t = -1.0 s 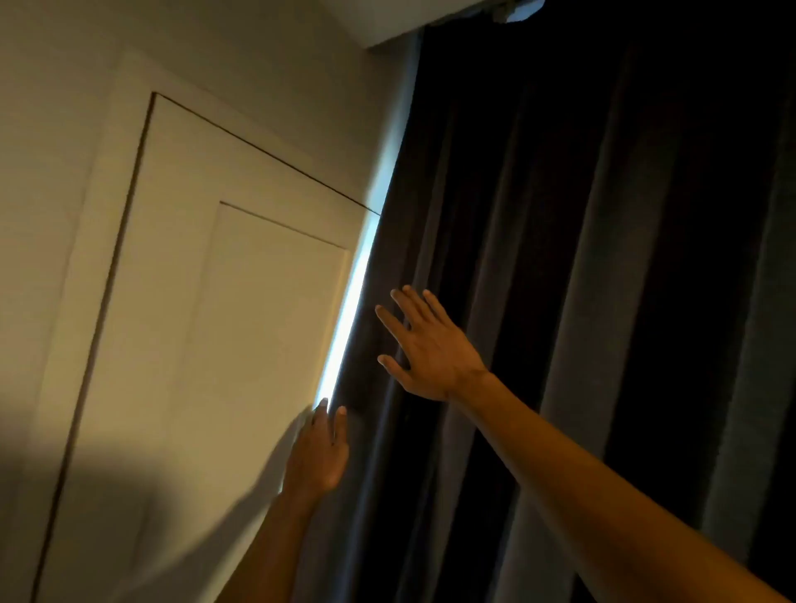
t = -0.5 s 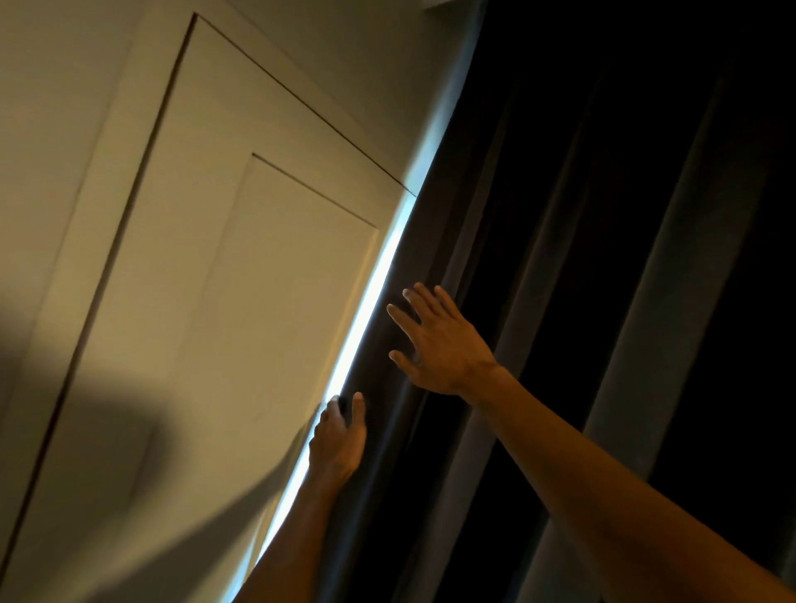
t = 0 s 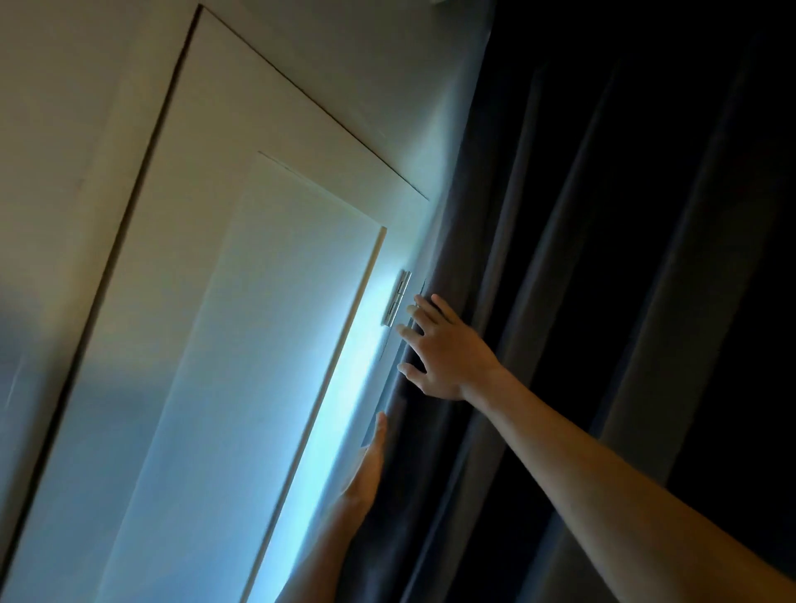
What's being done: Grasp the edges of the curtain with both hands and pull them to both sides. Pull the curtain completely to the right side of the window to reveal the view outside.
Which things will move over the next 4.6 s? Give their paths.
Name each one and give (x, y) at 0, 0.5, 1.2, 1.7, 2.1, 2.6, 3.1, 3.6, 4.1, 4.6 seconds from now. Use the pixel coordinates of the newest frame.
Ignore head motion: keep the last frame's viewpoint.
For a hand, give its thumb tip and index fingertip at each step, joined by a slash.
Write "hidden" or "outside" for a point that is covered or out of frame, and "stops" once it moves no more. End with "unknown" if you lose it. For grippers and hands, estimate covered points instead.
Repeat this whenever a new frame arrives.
dark gray curtain: (597, 311) (597, 345) outside outside hidden hidden hidden hidden hidden hidden
left hand: (385, 420)/(408, 424) (371, 422)/(393, 466) (497, 474)/(457, 540) outside outside unknown
right hand: (397, 363)/(397, 318) (395, 354)/(423, 336) (522, 378)/(555, 389) outside outside unknown

